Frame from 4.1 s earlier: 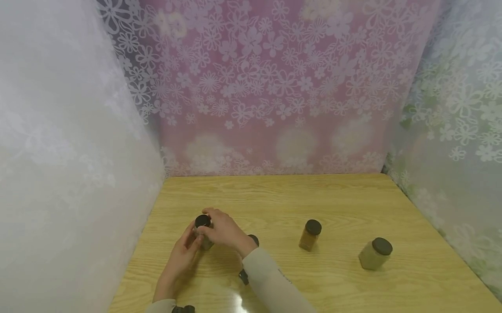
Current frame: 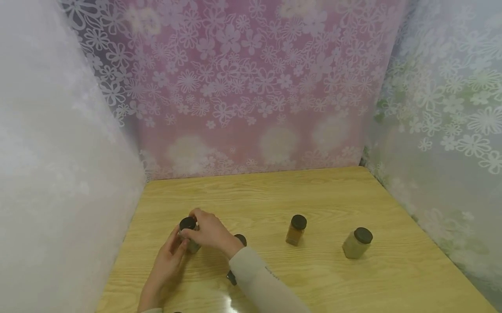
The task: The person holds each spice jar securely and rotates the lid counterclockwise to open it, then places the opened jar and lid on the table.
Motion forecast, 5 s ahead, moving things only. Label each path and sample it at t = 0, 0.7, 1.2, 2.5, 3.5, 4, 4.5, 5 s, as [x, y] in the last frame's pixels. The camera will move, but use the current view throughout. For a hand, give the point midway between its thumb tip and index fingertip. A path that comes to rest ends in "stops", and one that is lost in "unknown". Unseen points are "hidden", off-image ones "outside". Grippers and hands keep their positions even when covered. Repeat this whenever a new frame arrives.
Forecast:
black lid of the pale spice jar: [187, 224] [188, 225] [188, 225] [186, 225] [187, 224] [190, 223] [194, 234] [191, 255]
right hand: [191, 223] [190, 224] [189, 224] [192, 223] [189, 222] [192, 221] [196, 233] [193, 254]

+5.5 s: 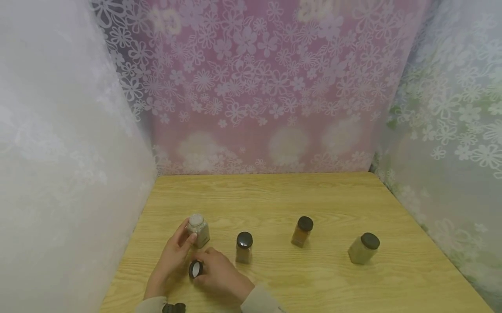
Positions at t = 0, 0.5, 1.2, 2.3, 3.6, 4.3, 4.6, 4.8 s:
left hand: [199, 225] [199, 225] [188, 221] [243, 238] [249, 240] stops
right hand: [199, 271] [202, 276] [204, 268] [248, 233] [251, 236] stops

